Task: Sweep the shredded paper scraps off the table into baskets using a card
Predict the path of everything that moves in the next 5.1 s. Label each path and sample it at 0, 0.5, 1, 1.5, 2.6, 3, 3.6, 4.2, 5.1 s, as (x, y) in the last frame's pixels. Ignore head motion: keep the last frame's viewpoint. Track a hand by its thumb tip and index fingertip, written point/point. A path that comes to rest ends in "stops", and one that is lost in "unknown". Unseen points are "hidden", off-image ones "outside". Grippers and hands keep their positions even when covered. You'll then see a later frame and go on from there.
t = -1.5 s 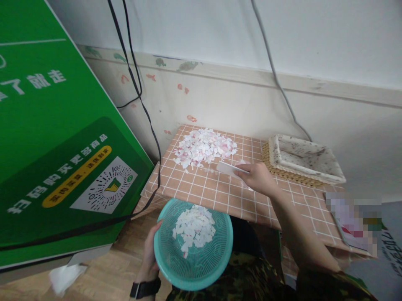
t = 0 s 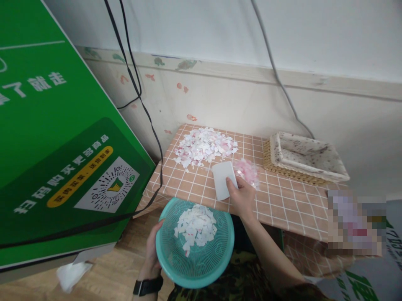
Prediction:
teal plastic colander basket: (195, 242) (194, 242) (195, 243) (195, 242) (195, 243) (195, 244) (196, 243) (201, 240) (205, 234)
white card: (225, 180) (225, 180) (236, 179) (215, 178) (235, 173) (252, 164) (244, 165) (197, 171) (198, 159)
left hand: (167, 222)/(170, 221) (167, 222)/(170, 222) (166, 222)/(170, 221) (165, 223)/(169, 223) (167, 222)/(170, 221) (167, 223)/(171, 221) (167, 223)/(171, 222) (174, 224)/(179, 223) (175, 223)/(180, 223)
right hand: (228, 179)/(226, 178) (231, 180)/(229, 179) (240, 179)/(239, 179) (220, 177)/(217, 177) (240, 172)/(238, 174) (258, 162)/(255, 160) (249, 163)/(248, 158) (206, 173)/(200, 171) (205, 157)/(200, 157)

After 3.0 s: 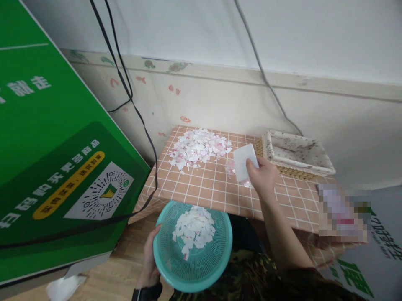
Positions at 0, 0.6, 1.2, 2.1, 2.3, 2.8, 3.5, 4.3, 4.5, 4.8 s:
teal plastic colander basket: (193, 246) (194, 246) (199, 242) (203, 236) (204, 236) (206, 235) (202, 234) stops
white card: (246, 163) (238, 165) (192, 173) (193, 161) (191, 163) (191, 163) (197, 166) (210, 161) (209, 159) (212, 157)
left hand: (163, 227)/(167, 225) (164, 227)/(168, 226) (171, 227)/(176, 226) (172, 227)/(177, 226) (173, 226)/(178, 225) (176, 224)/(183, 223) (172, 227)/(177, 224) stops
right hand: (251, 161)/(249, 159) (243, 162)/(242, 157) (201, 174)/(195, 172) (199, 158)/(194, 158) (200, 159)/(194, 158) (197, 161)/(191, 160) (202, 164)/(196, 165) (213, 157)/(209, 158) (212, 157)/(208, 157) (215, 155)/(210, 154)

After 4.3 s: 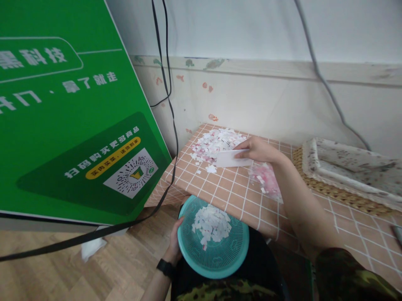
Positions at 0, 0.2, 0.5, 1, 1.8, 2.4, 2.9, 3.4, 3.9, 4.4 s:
teal plastic colander basket: (213, 237) (213, 237) (212, 237) (204, 243) stops
white card: (233, 158) (232, 156) (236, 155) (240, 157) (224, 170) (226, 160) (231, 161) (231, 166) (232, 165) (228, 166)
left hand: (185, 218)/(190, 218) (184, 219)/(190, 219) (185, 219)/(190, 218) (176, 216)/(180, 217) (174, 213)/(178, 214) (173, 213)/(176, 216) (173, 213)/(177, 215) stops
right hand: (237, 155)/(233, 155) (236, 155)/(231, 154) (240, 153)/(234, 152) (243, 154)/(240, 150) (228, 167)/(223, 164) (230, 159)/(226, 156) (234, 158)/(232, 155) (233, 163)/(226, 160) stops

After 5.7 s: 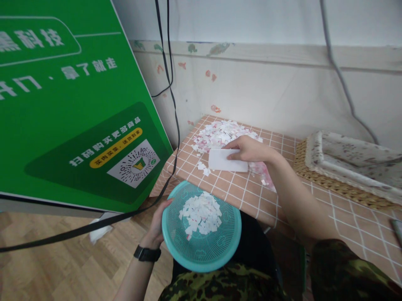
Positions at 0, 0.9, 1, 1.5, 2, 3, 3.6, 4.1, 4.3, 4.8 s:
white card: (228, 160) (237, 155) (234, 155) (233, 155) (243, 157) (261, 156) (263, 155) (257, 153) (266, 153) (263, 152)
right hand: (231, 158)/(222, 155) (239, 151)/(232, 148) (237, 151)/(230, 149) (236, 151)/(230, 148) (244, 153)/(237, 151) (259, 149)/(247, 141) (264, 147)/(251, 141) (261, 146)/(249, 141) (267, 145)/(255, 140) (266, 145)/(254, 139)

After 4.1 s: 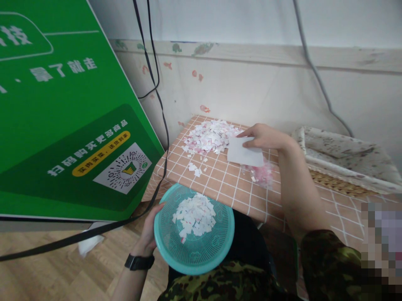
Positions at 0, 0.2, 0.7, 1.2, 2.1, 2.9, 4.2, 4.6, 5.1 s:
white card: (245, 151) (254, 151) (251, 150) (254, 152) (210, 155) (212, 167) outside outside (249, 172)
right hand: (248, 144)/(237, 139) (254, 142)/(243, 138) (253, 143)/(242, 137) (254, 145)/(242, 141) (215, 152)/(208, 147) (216, 163)/(210, 160) (401, 207)/(384, 189) outside (263, 173)/(260, 171)

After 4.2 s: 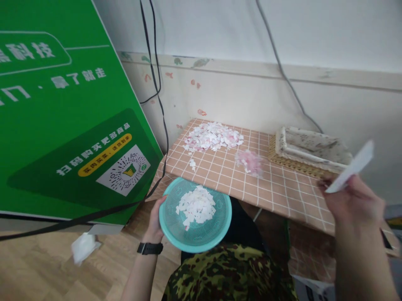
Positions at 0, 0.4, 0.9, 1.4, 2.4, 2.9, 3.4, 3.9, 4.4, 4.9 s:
teal plastic colander basket: (195, 215) (194, 216) (193, 215) (189, 216) (191, 215) (192, 215) (191, 215) (188, 214) stops
white card: (352, 168) (397, 181) (242, 161) (202, 160) (203, 160) (203, 161) (207, 161) (202, 161) (207, 152) (196, 146)
left hand: (169, 198)/(174, 196) (170, 199)/(172, 197) (168, 198)/(170, 197) (162, 199)/(165, 198) (163, 197)/(167, 198) (163, 197)/(167, 198) (163, 197)/(167, 197) (159, 198)/(164, 196) (159, 198)/(161, 199) (159, 198)/(161, 199)
right hand: (348, 177)/(337, 166) (391, 188)/(395, 182) (253, 160)/(251, 160) (212, 161)/(208, 159) (212, 160)/(209, 159) (211, 160)/(207, 161) (210, 156)/(211, 159) (205, 157)/(204, 159) (210, 146)/(211, 149) (201, 144)/(202, 146)

